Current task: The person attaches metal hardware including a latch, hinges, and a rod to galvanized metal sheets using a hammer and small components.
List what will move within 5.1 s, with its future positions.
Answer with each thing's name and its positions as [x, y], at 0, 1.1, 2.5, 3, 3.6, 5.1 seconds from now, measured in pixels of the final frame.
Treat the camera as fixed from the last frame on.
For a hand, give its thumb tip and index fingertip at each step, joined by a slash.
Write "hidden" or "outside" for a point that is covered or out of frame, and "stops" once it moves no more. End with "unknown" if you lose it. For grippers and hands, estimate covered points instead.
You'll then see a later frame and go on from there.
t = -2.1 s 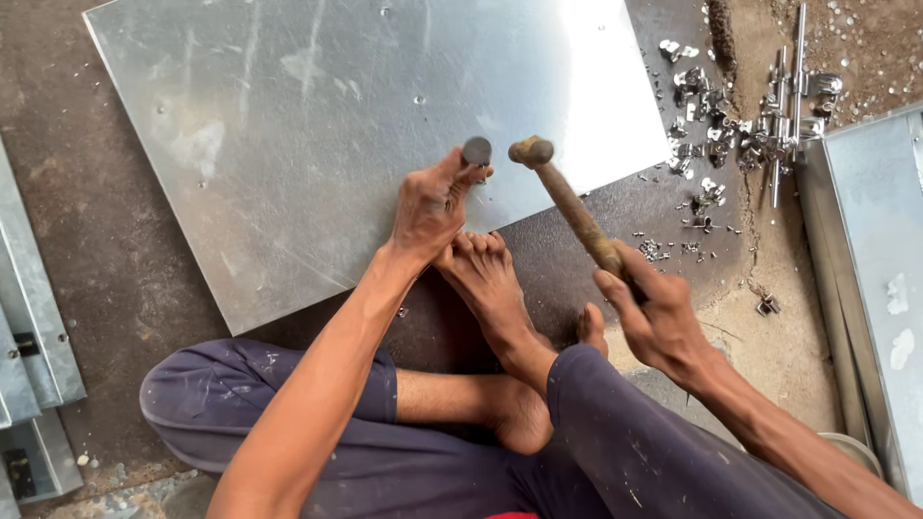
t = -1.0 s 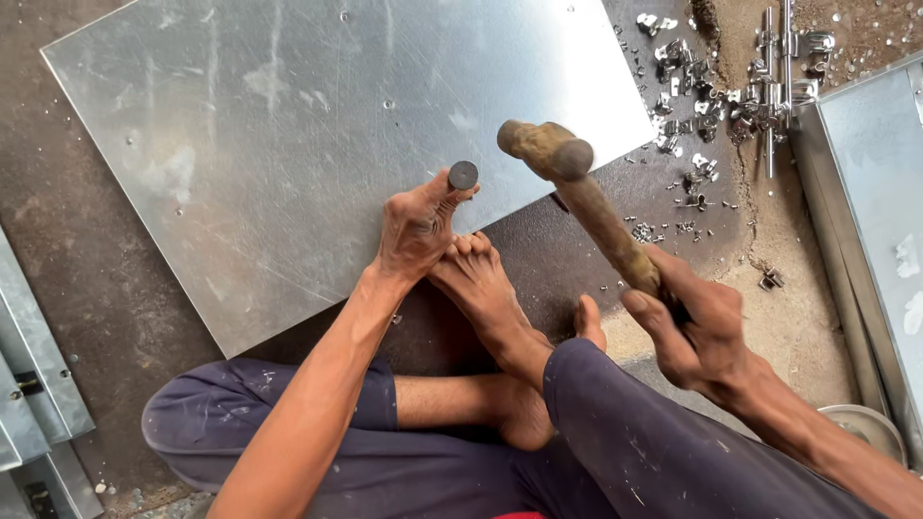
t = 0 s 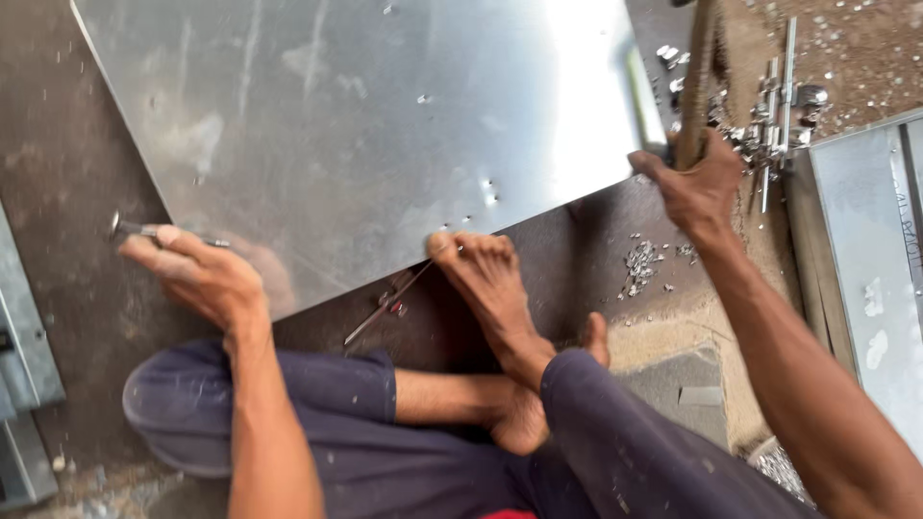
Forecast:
galvanized metal tray panel marked 6905: [368, 94] [396, 126] [396, 126] [396, 126] [408, 129] [378, 97]
wooden-handled ball-peen hammer: [698, 79] [531, 197] [530, 184] [595, 323] [604, 334] [604, 334]
round-headed steel punch: [162, 234] [407, 142] [448, 131] [409, 220] hidden hidden
left hand: [161, 232]/[132, 232] [413, 154]/[410, 122] [450, 140]/[453, 129] [405, 224]/[410, 238] [362, 314]/[393, 309] [408, 329]/[399, 307]
right hand: [629, 152]/[667, 149] [565, 264]/[572, 229] [563, 247]/[574, 251] [592, 349]/[587, 324] [485, 291]/[455, 271] [652, 247]/[657, 240]

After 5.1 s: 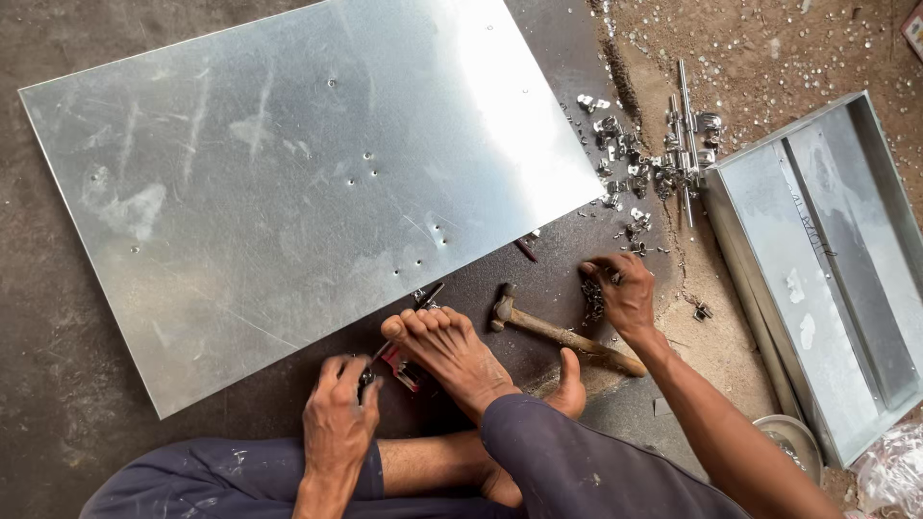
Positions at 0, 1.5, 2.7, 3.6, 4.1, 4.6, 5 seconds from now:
shiny metal hasp latch: hidden [343, 356] [290, 407] [398, 306] [397, 313] [413, 310] [422, 315]
left hand: [377, 381]/[365, 361] [346, 371]/[332, 348] [283, 423]/[273, 400] [403, 321]/[408, 308] [401, 327]/[405, 315] [417, 338]/[416, 313] [424, 342]/[419, 324]
right hand: [588, 264]/[592, 257] [432, 320]/[426, 306] [418, 327]/[414, 313] [432, 339]/[422, 317] [435, 343]/[426, 327] [432, 326]/[433, 315] [441, 313]/[433, 300]

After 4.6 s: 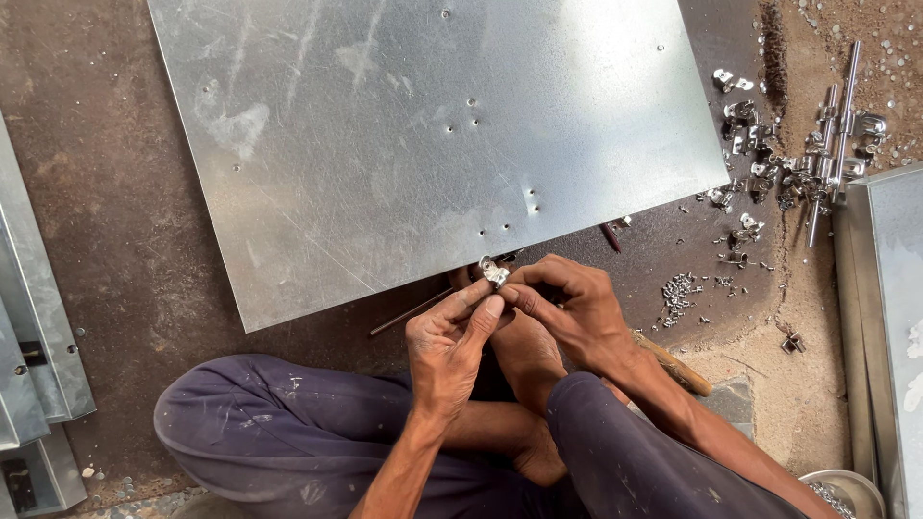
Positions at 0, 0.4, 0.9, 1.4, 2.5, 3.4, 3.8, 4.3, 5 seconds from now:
galvanized metal tray panel marked 6905: [437, 101] [437, 101] [437, 101] [437, 101] outside [359, 53] [321, 43] outside [307, 89]
shiny metal hasp latch: [493, 274] [504, 281] [489, 234] [488, 216] [573, 59] hidden hidden hidden hidden
rectangular steel anvil block: hidden hidden hidden hidden [400, 323] [435, 257] [443, 243] [429, 188] hidden
left hand: [496, 304]/[498, 278] [501, 309]/[497, 290] [475, 234]/[477, 226] [474, 218]/[474, 210] [344, 242]/[354, 187] [427, 184]/[433, 188] [362, 155]/[381, 156] [337, 94]/[347, 95] [429, 252]/[423, 239]
right hand: [509, 294]/[511, 283] [524, 283]/[517, 267] [509, 234]/[508, 225] [504, 211]/[504, 202] [524, 77]/[587, 54] [504, 190]/[458, 167] [440, 280]/[459, 191] [383, 148]/[436, 120] [533, 188]/[529, 197]

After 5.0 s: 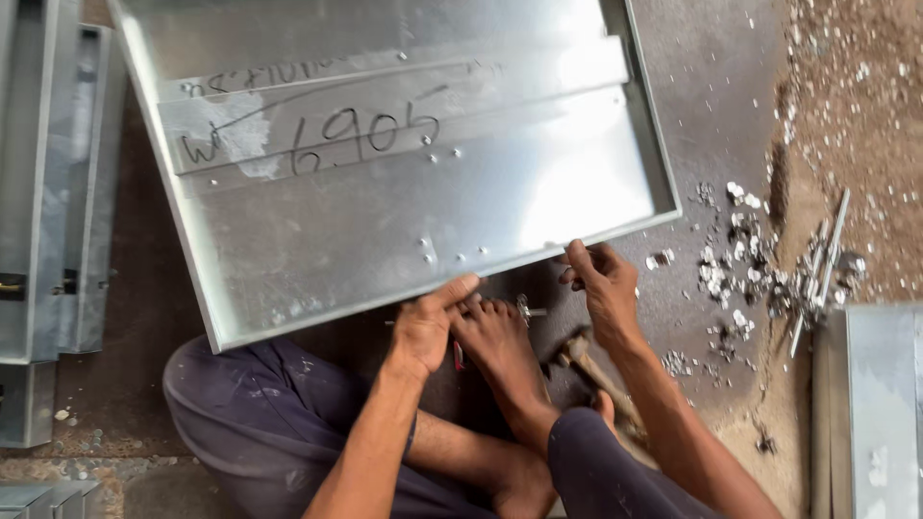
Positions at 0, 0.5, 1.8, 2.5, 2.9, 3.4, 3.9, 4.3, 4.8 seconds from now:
galvanized metal tray panel marked 6905: [397, 123] [405, 118] [422, 132] [448, 117] [440, 98] [473, 103] [478, 104] [488, 100] [521, 99]
wooden-handled ball-peen hammer: [606, 386] [612, 383] [652, 374] [608, 165] [606, 211] [560, 280] [566, 293] [588, 308] [618, 344]
left hand: [468, 286]/[464, 274] [457, 265]/[443, 252] [460, 273]/[443, 251] [467, 251]/[460, 259] [480, 255]/[444, 226] [476, 258]/[445, 223] [473, 256]/[435, 222] [481, 261]/[442, 224] [650, 286]/[661, 284]
right hand: [575, 248]/[568, 255] [631, 415]/[640, 403] [583, 355]/[578, 338] [575, 228]/[598, 219] [610, 269]/[616, 280] [583, 335]/[582, 344] [587, 340]/[601, 362] [608, 359]/[603, 361] [696, 350]/[699, 339]

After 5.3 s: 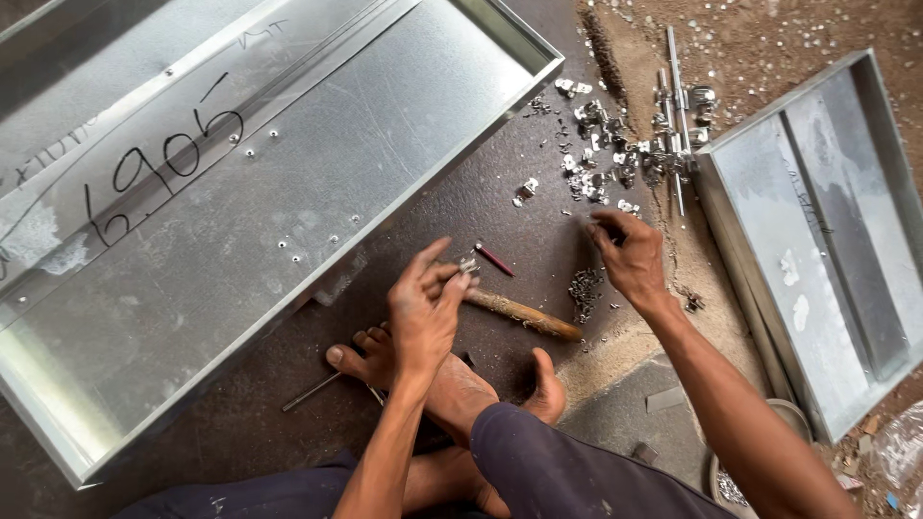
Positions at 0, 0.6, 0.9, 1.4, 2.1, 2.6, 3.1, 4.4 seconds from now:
galvanized metal tray panel marked 6905: [209, 141] [209, 141] [209, 141] [209, 141] [209, 141] outside outside [213, 108]
small metal latch catch: [469, 267] [463, 282] [462, 280] [446, 274] [423, 304] [261, 159] outside hidden
left hand: [462, 277]/[452, 247] [457, 295]/[454, 281] [453, 292]/[453, 280] [441, 296]/[445, 281] [398, 320]/[398, 301] outside outside [252, 257]/[253, 245]
right hand: [592, 224]/[592, 213] [596, 240]/[595, 229] [584, 241]/[584, 229] [461, 292]/[458, 278] [428, 309]/[418, 281] [278, 181]/[278, 150] outside [322, 216]/[332, 210]

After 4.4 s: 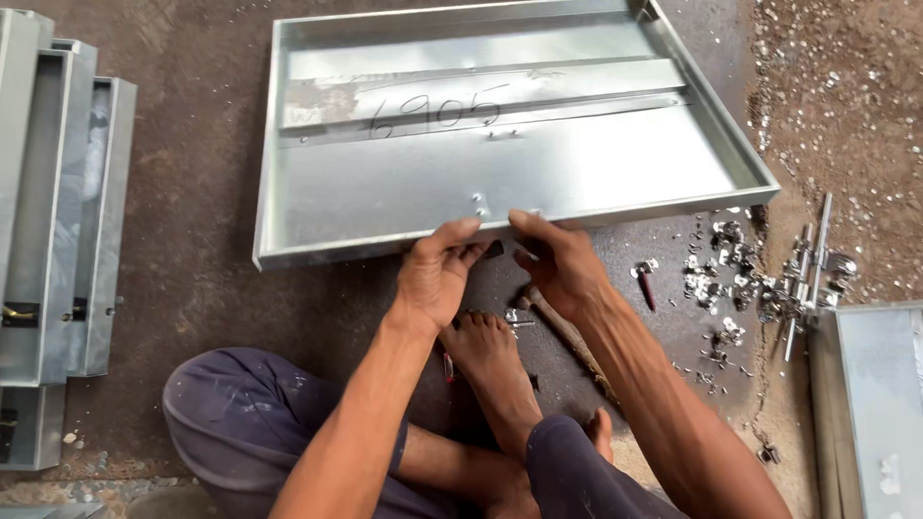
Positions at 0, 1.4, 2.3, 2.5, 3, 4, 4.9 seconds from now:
galvanized metal tray panel marked 6905: [487, 123] [469, 144] [461, 147] [456, 156] [495, 128] [473, 129] [478, 123]
wooden-handled ball-peen hammer: [574, 346] [526, 294] [590, 351] [595, 335] [586, 294] [605, 333] [537, 297]
rectangular steel anvil block: hidden hidden hidden hidden [469, 253] [466, 280] [466, 280]
left hand: [465, 229]/[464, 222] [459, 296]/[465, 286] [460, 289]/[451, 271] [462, 276]/[467, 276] [427, 187]/[447, 179] [351, 240]/[316, 253] [360, 243]/[328, 243]
right hand: [521, 222]/[521, 223] [551, 332]/[560, 355] [613, 390]/[614, 393] [625, 376]/[639, 369] [433, 256]/[437, 218] [630, 365]/[634, 371] [581, 340]/[583, 358]

